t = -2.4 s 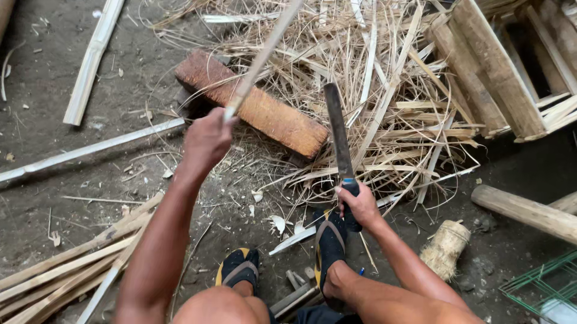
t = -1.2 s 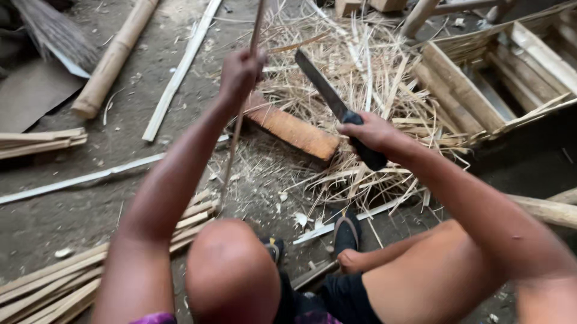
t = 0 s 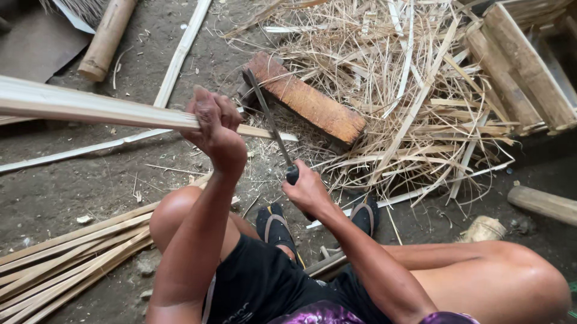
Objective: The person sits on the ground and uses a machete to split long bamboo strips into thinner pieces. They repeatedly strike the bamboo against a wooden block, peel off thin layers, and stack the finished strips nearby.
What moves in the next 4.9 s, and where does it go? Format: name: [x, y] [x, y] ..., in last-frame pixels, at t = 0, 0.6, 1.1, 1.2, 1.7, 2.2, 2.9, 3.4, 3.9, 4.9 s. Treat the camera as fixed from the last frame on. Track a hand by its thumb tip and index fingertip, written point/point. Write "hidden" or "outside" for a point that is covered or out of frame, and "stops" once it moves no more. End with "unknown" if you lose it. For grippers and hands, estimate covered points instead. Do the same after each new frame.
machete with black handle: [278, 140] [281, 149] [301, 166] [303, 138] [279, 128] [302, 117] [323, 134] [301, 126] [286, 141] [304, 134]
long bamboo strip: [167, 119] [169, 122] [170, 123] [165, 99] [176, 87] [173, 75] [187, 94] [191, 104] [190, 106] [177, 98]
left hand: [202, 94]/[217, 119] [199, 97]/[213, 116] [199, 93]/[213, 120] [180, 82]/[199, 111] [198, 62]/[221, 86] [201, 50]/[219, 76] [165, 76]/[186, 82] [203, 105]/[228, 105] [187, 110]/[213, 106] [204, 74]/[210, 105]
right hand: [282, 184]/[290, 174] [288, 184]/[292, 171] [295, 175]/[301, 169] [303, 171]/[308, 167] [293, 171]/[298, 166] [301, 155]/[308, 149] [320, 167]/[323, 163] [305, 180]/[313, 179] [295, 170]/[303, 171] [306, 185]/[316, 175]

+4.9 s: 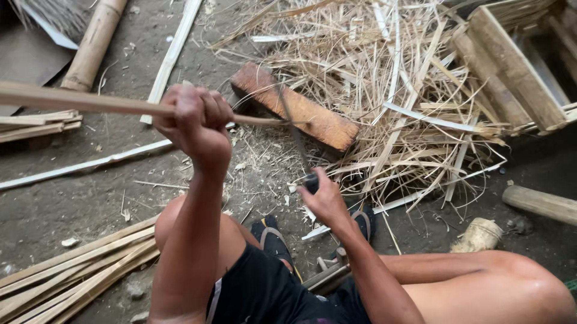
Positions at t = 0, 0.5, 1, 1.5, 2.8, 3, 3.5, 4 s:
machete with black handle: [297, 140] [264, 134] [299, 137] [324, 147] [292, 125] [292, 139] [318, 135] [263, 113]
long bamboo strip: [162, 110] [162, 96] [164, 90] [173, 68] [170, 89] [175, 95] [161, 74] [173, 86]
left hand: [189, 84]/[197, 115] [181, 74]/[191, 105] [149, 69]/[165, 100] [171, 58]/[209, 73] [189, 81]/[209, 107] [196, 88]/[217, 113] [166, 67]/[195, 102] [200, 93]/[224, 98]
right hand: [301, 191]/[311, 181] [295, 182]/[299, 174] [311, 171]/[317, 159] [323, 177]/[329, 168] [306, 176]/[311, 167] [303, 176]/[307, 166] [319, 172]/[323, 163] [288, 177]/[293, 165]

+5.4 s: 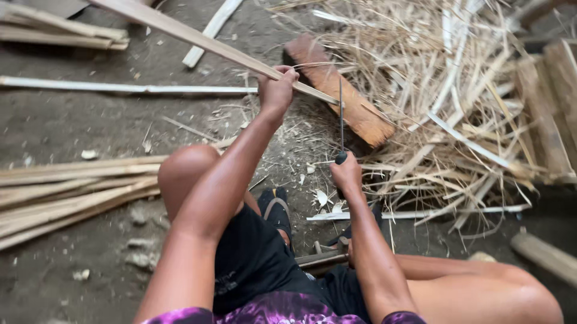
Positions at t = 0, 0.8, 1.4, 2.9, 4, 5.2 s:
machete with black handle: [342, 131] [224, 152] [285, 146] [343, 144] [379, 145] [366, 136]
long bamboo strip: [225, 51] [43, 205] hidden hidden hidden hidden
long bamboo strip: [126, 88] [126, 88] [126, 88] [272, 116] [350, 96] [376, 118]
left hand: [293, 70]/[294, 71] [129, 177]/[125, 185] [233, 103]/[224, 81] [218, 131]/[217, 131] [305, 138]/[295, 146] [317, 162]/[308, 173]
right hand: [334, 165]/[343, 160] [263, 205]/[273, 198] [282, 177]/[292, 176] [329, 166]/[332, 167] [345, 174]/[349, 178] [379, 179]/[381, 171]

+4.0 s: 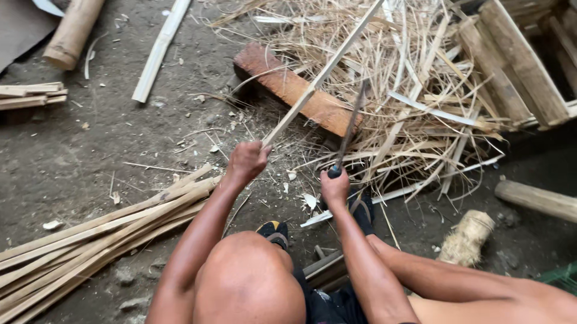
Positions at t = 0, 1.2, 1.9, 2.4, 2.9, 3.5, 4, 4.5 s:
machete with black handle: [348, 135] [332, 130] [317, 139] [289, 165] [275, 161] [331, 111] [337, 115] [353, 123]
long bamboo strip: [305, 97] [338, 115] [334, 124] [332, 122] [319, 121] [303, 116] [301, 120] [307, 129]
left hand: [269, 149]/[260, 159] [288, 170]/[282, 185] [287, 174]/[281, 183] [275, 180]/[271, 190] [265, 191]/[253, 195] [208, 206]/[200, 209] [165, 216]/[158, 212] [262, 169]/[249, 170]
right hand: [321, 173]/[325, 176] [356, 172]/[356, 164] [350, 175]/[353, 164] [344, 177]/[330, 161] [328, 180]/[324, 172] [346, 159]/[353, 148] [358, 150]/[365, 136] [364, 158]/[379, 154]

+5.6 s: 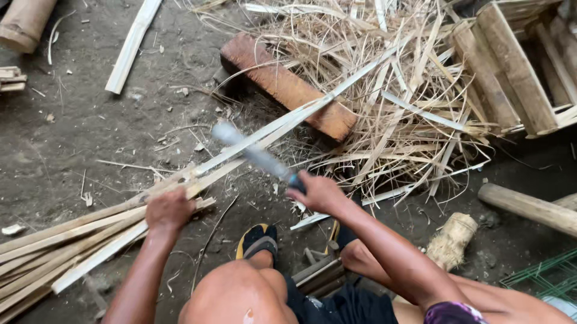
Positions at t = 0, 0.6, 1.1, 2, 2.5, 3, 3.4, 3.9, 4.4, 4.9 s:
machete with black handle: [263, 160] [323, 131] [300, 130] [327, 121] [285, 85] [294, 96] [278, 129] [260, 146] [259, 148] [246, 170]
long bamboo strip: [248, 155] [251, 157] [239, 166] [240, 159] [122, 18] outside outside [170, 11] outside [89, 72]
left hand: [185, 197]/[177, 201] [216, 185]/[210, 182] [215, 194]/[206, 196] [258, 173]/[257, 173] outside/[126, 6] unknown
right hand: [293, 188]/[306, 178] [340, 172]/[344, 159] [337, 155]/[335, 150] [346, 164]/[351, 155] [303, 141]/[316, 122] [300, 146]/[301, 125] [277, 160]/[281, 154] [277, 189]/[279, 177] [269, 193]/[274, 176] [259, 220]/[266, 205]

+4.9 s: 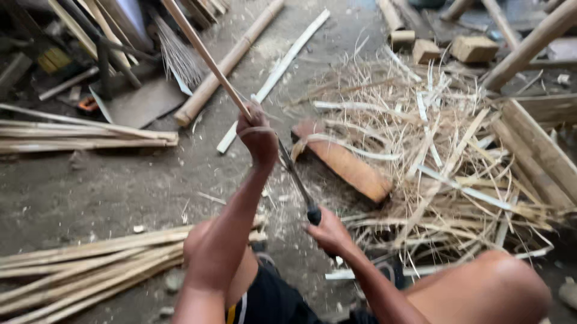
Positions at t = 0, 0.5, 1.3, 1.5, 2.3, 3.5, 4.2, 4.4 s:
machete with black handle: [299, 184] [295, 169] [315, 193] [328, 169] [324, 158] [339, 174] [319, 146] [332, 161]
long bamboo strip: [239, 103] [243, 112] [234, 123] [232, 101] [260, 100] [249, 89] [179, 154] [245, 179]
left hand: [254, 104]/[259, 118] [263, 108]/[263, 119] [245, 98]/[254, 116] [223, 74]/[237, 101] [252, 70]/[259, 87] [230, 56]/[242, 70] [215, 136]/[219, 140] [271, 160]/[279, 165]
right hand: [300, 223]/[308, 216] [303, 212]/[308, 207] [323, 218]/[325, 213] [334, 204]/[337, 199] [333, 210]/[339, 205] [342, 211]/[346, 208] [319, 191]/[330, 185] [329, 200]/[340, 194]

